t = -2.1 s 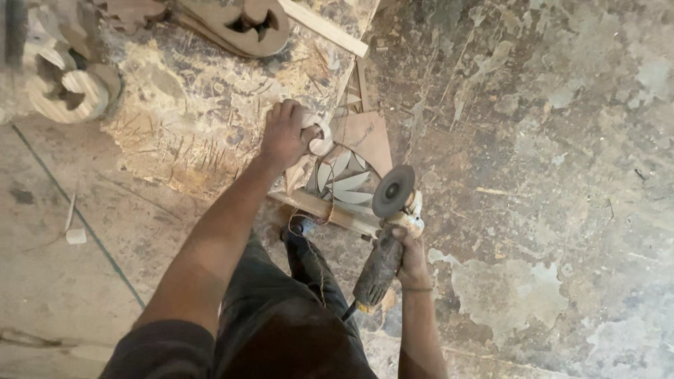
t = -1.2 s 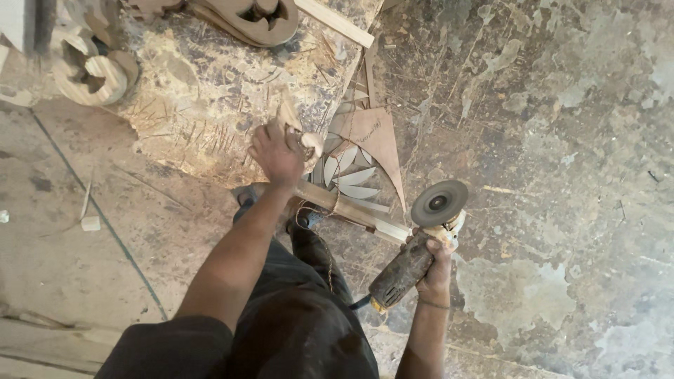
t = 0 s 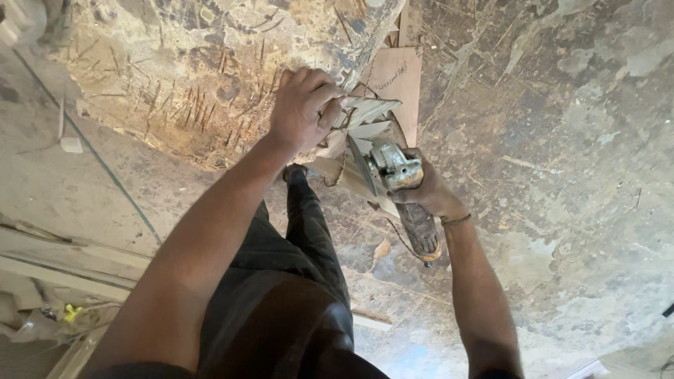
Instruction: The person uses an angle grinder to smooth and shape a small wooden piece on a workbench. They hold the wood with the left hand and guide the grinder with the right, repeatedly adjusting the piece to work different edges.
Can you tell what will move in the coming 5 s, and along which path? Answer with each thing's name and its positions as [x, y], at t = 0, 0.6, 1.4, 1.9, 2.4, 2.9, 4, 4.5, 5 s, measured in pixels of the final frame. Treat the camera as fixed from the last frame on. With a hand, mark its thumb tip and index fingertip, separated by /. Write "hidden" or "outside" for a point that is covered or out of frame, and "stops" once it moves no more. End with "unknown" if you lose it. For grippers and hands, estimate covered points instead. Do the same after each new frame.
angle grinder: [404, 195] [411, 183] [364, 217] [378, 210] [359, 218] [376, 209] [348, 227] [374, 202] [347, 216]
small carved wooden scroll piece: [339, 118] [337, 117] [335, 117] [340, 117] [341, 116] [342, 113] [340, 103] stops
left hand: [335, 105]/[339, 96] [334, 99]/[335, 95] [334, 98]/[334, 89] [335, 99]/[336, 91] [337, 97]/[338, 89] [336, 95]/[336, 88] [328, 88]/[324, 80] [317, 88]/[318, 79] [320, 90]/[319, 79]
right hand: [392, 200]/[395, 157] [398, 189]/[395, 143] [355, 213]/[370, 181] [366, 203]/[381, 167] [351, 213]/[369, 183] [368, 205]/[382, 169] [343, 220]/[360, 191] [365, 195]/[382, 157] [342, 209]/[350, 190]

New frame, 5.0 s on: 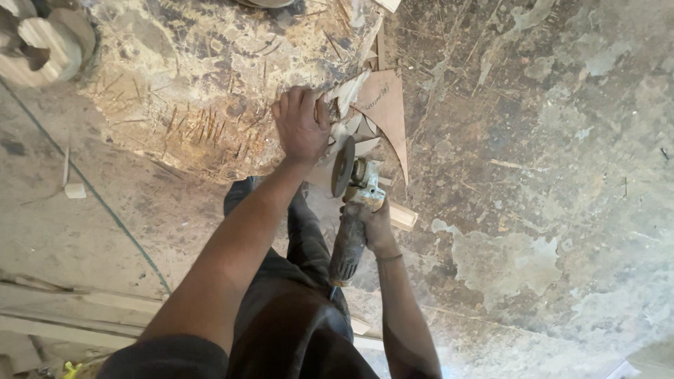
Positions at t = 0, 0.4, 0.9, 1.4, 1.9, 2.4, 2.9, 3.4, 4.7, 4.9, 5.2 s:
angle grinder: [355, 216] [362, 214] [366, 208] [362, 221] [395, 190] [360, 220] [384, 196] [405, 183] [362, 206] [353, 218] [353, 225]
right hand: [350, 209]/[355, 191] [359, 207]/[363, 190] [362, 202]/[369, 183] [357, 213]/[364, 193] [384, 185]/[390, 151] [356, 216]/[369, 187] [376, 191]/[383, 158] [391, 181]/[391, 144] [356, 198]/[368, 175] [348, 209]/[362, 186] [349, 220]/[363, 196]

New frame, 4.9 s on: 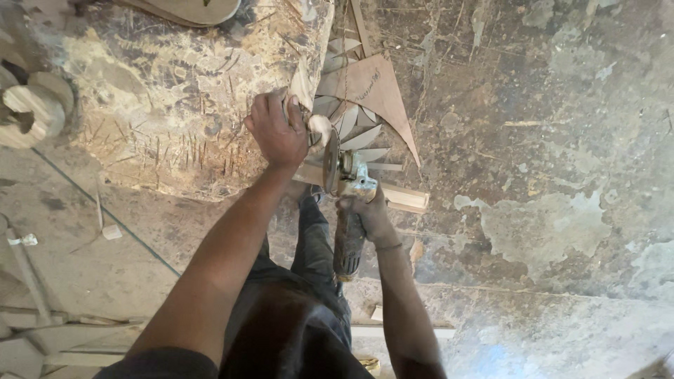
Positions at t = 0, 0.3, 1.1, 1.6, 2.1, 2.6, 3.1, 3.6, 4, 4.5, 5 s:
angle grinder: [351, 211] [352, 218] [388, 176] [363, 210] [356, 224] [380, 185] [358, 210] [362, 212] [379, 186] [354, 222] [376, 188]
small carved wooden scroll piece: [305, 111] [301, 112] [301, 131] [303, 129] [304, 125] [310, 133] [309, 127] [307, 124] [308, 128] stops
left hand: [295, 99]/[284, 89] [287, 102]/[278, 89] [293, 98]/[281, 81] [292, 97]/[285, 86] [281, 100]/[260, 92] [309, 122]/[298, 115] [308, 120]/[296, 113] [304, 116]/[291, 111] [305, 114]/[291, 112] [300, 116]/[287, 112] [309, 120]/[296, 108]
right hand: [343, 203]/[354, 178] [347, 213]/[358, 187] [374, 174]/[374, 134] [356, 205]/[365, 177] [353, 219]/[359, 197] [371, 180]/[373, 148] [353, 206]/[357, 187] [357, 205]/[363, 185] [369, 181]/[375, 146] [350, 217]/[354, 196] [369, 185]/[372, 160]

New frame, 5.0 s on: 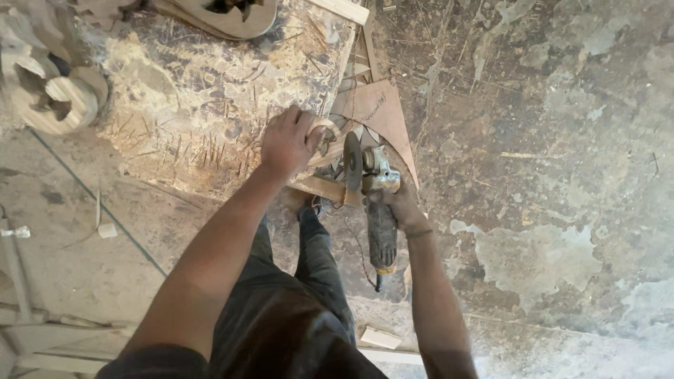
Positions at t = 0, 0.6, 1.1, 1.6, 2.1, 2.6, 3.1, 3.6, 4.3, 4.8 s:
angle grinder: [379, 202] [367, 215] [371, 205] [359, 223] [375, 222] [379, 193] [354, 227] [375, 199] [368, 216] [375, 192]
left hand: [321, 132]/[309, 120] [323, 129]/[311, 119] [321, 129]/[311, 118] [319, 125]/[309, 114] [310, 130]/[307, 114] [323, 126]/[318, 112] [320, 121]/[313, 108] [319, 118]/[316, 106] stops
right hand: [373, 198]/[377, 175] [361, 210]/[369, 187] [366, 199]/[373, 181] [353, 217]/[363, 189] [375, 215]/[375, 200] [370, 188]/[376, 159] [350, 221]/[357, 200] [369, 194]/[374, 173] [359, 208]/[364, 186] [366, 186]/[371, 163]

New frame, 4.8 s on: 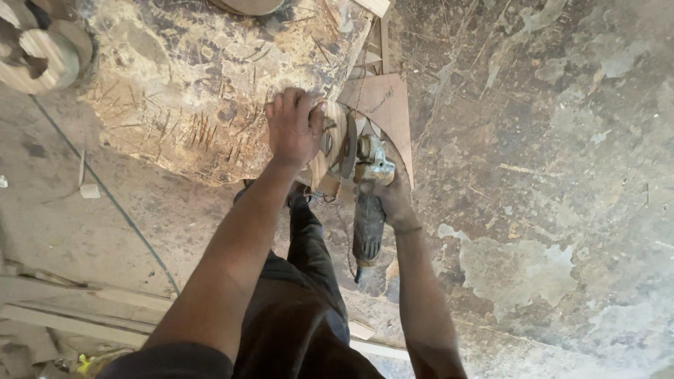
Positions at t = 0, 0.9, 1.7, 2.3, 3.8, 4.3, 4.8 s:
angle grinder: [370, 194] [378, 201] [351, 224] [328, 251] [334, 233] [321, 258] [345, 255]
small carved wooden scroll piece: [325, 137] [327, 139] [328, 137] [326, 132] [327, 132] [328, 131] [302, 129]
left hand: [317, 108]/[317, 96] [321, 115]/[324, 98] [322, 110]/[319, 97] [321, 103]/[317, 90] [324, 99]/[318, 90] [324, 99]/[317, 87] [289, 101]/[270, 83]
right hand: [362, 187]/[371, 163] [372, 196]/[380, 170] [345, 216]/[357, 194] [325, 244]/[336, 220] [332, 227]/[340, 209] [317, 252]/[335, 224] [344, 248]/[349, 235]

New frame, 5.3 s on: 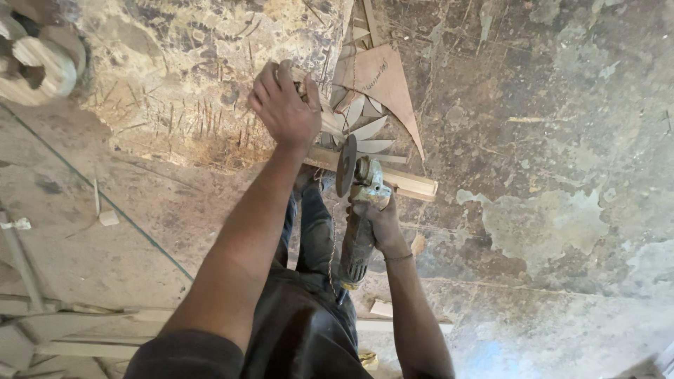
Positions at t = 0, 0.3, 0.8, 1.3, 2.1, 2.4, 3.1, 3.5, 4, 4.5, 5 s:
angle grinder: [361, 215] [357, 215] [357, 211] [352, 211] [354, 215] [371, 211] [383, 194] [362, 196] [364, 171] [367, 190] [364, 177]
small carved wooden scroll piece: [315, 103] [314, 101] [314, 103] [315, 102] [312, 102] [308, 98] [315, 120] [325, 124] stops
left hand: [308, 75]/[285, 63] [310, 77]/[289, 64] [312, 73]/[288, 62] [312, 72]/[287, 60] [308, 76]/[284, 61] [302, 78]/[278, 68] [317, 108]/[309, 93] [327, 110]/[316, 99] [330, 111]/[327, 98] stops
right hand: [357, 208]/[366, 186] [354, 208]/[361, 187] [352, 206]/[362, 183] [349, 202]/[357, 182] [350, 205]/[360, 184] [370, 200]/[378, 184] [382, 187]/[380, 177] [364, 184]/[365, 172] [361, 161]/[364, 149] [362, 181]/[372, 156] [360, 168]/[364, 155]

